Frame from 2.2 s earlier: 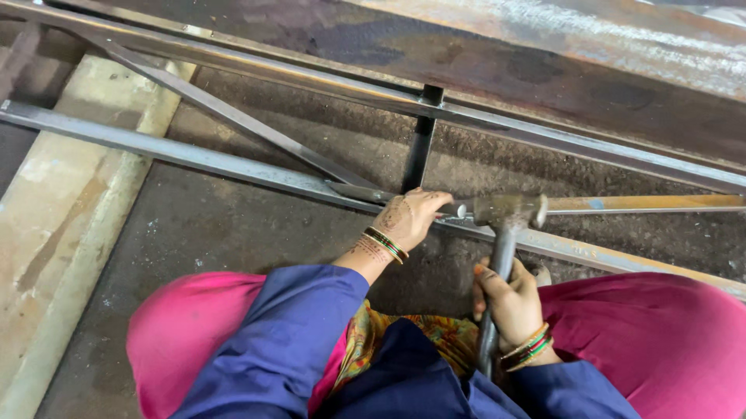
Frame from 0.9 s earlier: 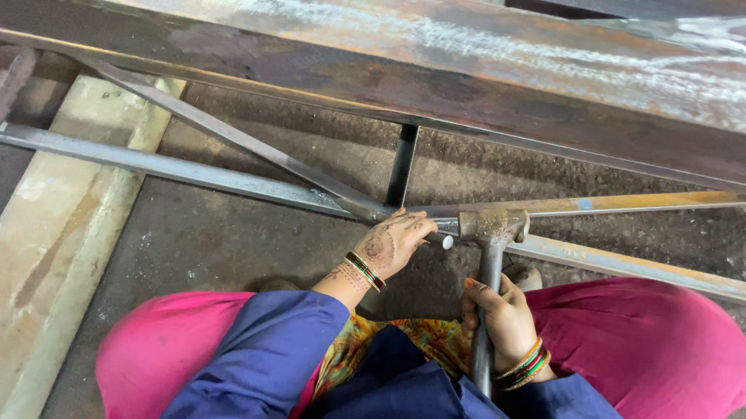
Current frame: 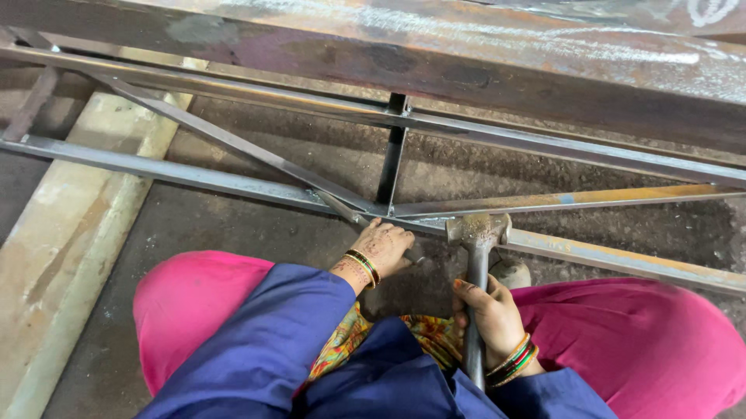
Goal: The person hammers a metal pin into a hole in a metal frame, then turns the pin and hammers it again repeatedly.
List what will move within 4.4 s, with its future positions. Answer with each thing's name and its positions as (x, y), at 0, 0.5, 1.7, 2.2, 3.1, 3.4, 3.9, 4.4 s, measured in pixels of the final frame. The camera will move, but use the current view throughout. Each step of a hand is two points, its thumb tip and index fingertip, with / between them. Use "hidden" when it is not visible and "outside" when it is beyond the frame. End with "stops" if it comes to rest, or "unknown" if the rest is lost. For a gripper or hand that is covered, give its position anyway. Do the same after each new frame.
metal-handled hammer: (477, 268) (466, 265) (441, 261) (381, 253) (357, 321) (351, 325) (348, 317) (321, 332)
steel chisel pin: (368, 226) (294, 215) (298, 224) (310, 224) (297, 228) (295, 230) (303, 231) (314, 232)
left hand: (407, 260)/(405, 247) (290, 205)/(296, 214) (294, 220)/(300, 229) (329, 209)/(323, 211) (308, 222)/(305, 232) (304, 225)/(299, 232) (316, 226)/(310, 233) (330, 228)/(321, 235)
right hand: (459, 282)/(461, 288) (447, 282)/(450, 284) (423, 282)/(426, 285) (382, 299)/(395, 274) (371, 355)/(372, 316) (370, 360)/(367, 320) (365, 353)/(370, 323) (339, 348)/(349, 307)

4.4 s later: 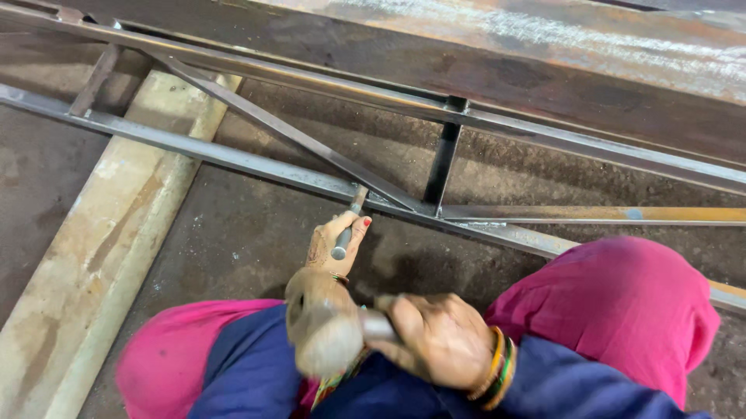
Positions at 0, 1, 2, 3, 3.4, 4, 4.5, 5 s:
metal-handled hammer: (356, 326) (394, 299) (383, 307) (391, 296) (387, 296) (398, 291) (392, 296) (394, 298)
steel chisel pin: (350, 221) (341, 215) (326, 189) (319, 148) (342, 161) (353, 167) (363, 173) (383, 161)
left hand: (367, 218)/(356, 224) (354, 211)/(348, 220) (340, 176)/(332, 180) (309, 100)/(309, 103) (339, 131)/(333, 135) (373, 133)/(368, 136) (371, 132)/(366, 134) (408, 138)/(400, 132)
right hand: (373, 345)/(385, 304) (406, 341)/(423, 321) (398, 346)/(409, 326) (404, 338)/(417, 322) (405, 337)/(415, 321) (406, 328)/(419, 317) (401, 334)/(415, 321) (404, 340)/(419, 328)

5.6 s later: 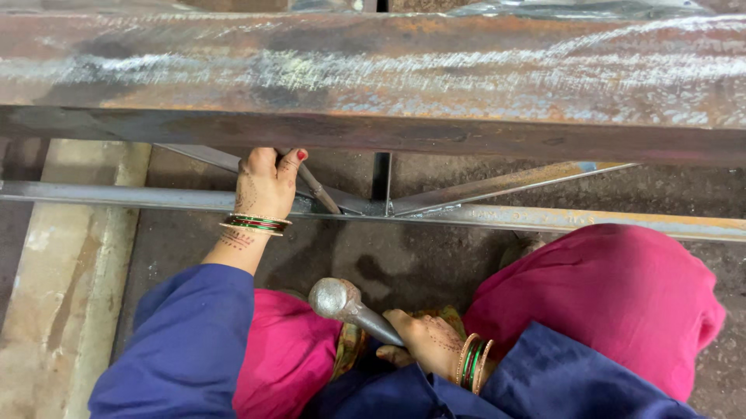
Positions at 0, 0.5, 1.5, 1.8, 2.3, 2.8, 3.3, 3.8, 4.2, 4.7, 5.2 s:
metal-handled hammer: (359, 315) (358, 317) (370, 312) (365, 317) (373, 311) (433, 263) (540, 234) (529, 214) (503, 214) (530, 192) (511, 214)
steel chisel pin: (309, 179) (289, 172) (352, 195) (319, 185) (338, 178) (382, 176) (368, 190) (337, 198) (375, 209) (374, 193) (367, 185)
left hand: (305, 151)/(287, 166) (295, 165)/(285, 155) (360, 198)/(356, 182) (333, 180)/(327, 170) (357, 180)/(347, 167) (399, 184)/(399, 161) (413, 195)/(414, 176) (388, 208)/(393, 198) (415, 223)/(425, 209) (416, 198)/(420, 185) (408, 189)/(410, 171)
right hand: (380, 354)/(389, 330) (383, 358)/(388, 332) (389, 354)/(397, 331) (389, 359)/(396, 334) (393, 354)/(402, 330) (432, 297)/(436, 298) (500, 256)/(502, 259) (500, 236)/(503, 248) (488, 226)/(488, 235) (494, 225)/(497, 227) (467, 244)/(475, 236)

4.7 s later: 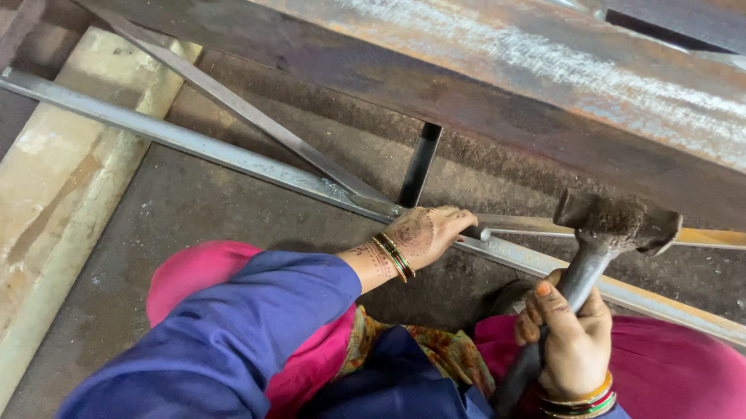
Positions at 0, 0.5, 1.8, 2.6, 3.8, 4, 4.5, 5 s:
metal-handled hammer: (586, 265) (572, 282) (526, 273) (512, 289) (556, 271) (555, 276) (527, 266) (521, 262)
steel chisel pin: (420, 218) (415, 208) (418, 226) (395, 205) (405, 217) (404, 223) (402, 215) (390, 202)
left hand: (461, 235)/(468, 224) (455, 224)/(462, 208) (447, 244)/(457, 235) (424, 219)/(436, 206) (457, 244)/(465, 228) (446, 251)/(452, 235) (442, 233)/(445, 217) (420, 204)/(414, 199)
right hand: (543, 285)/(543, 287) (521, 297)/(528, 291) (499, 295)/(500, 295) (501, 293)/(503, 305) (524, 287)/(521, 289) (523, 291)/(522, 292) (501, 286)/(499, 286) (493, 287)/(496, 281)

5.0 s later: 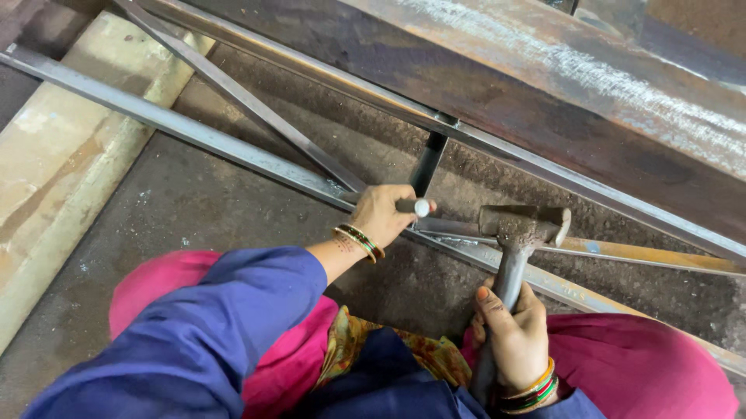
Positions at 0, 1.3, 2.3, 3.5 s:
metal-handled hammer: (511, 270) (542, 294) (567, 316) (436, 294)
steel chisel pin: (390, 204) (387, 212) (383, 216) (326, 277)
left hand: (419, 208)/(414, 203) (425, 220)/(409, 217) (423, 218)/(407, 221) (354, 322)/(361, 312)
right hand: (483, 291)/(485, 286) (477, 306)/(486, 293) (479, 309)/(487, 298) (427, 281)/(425, 287)

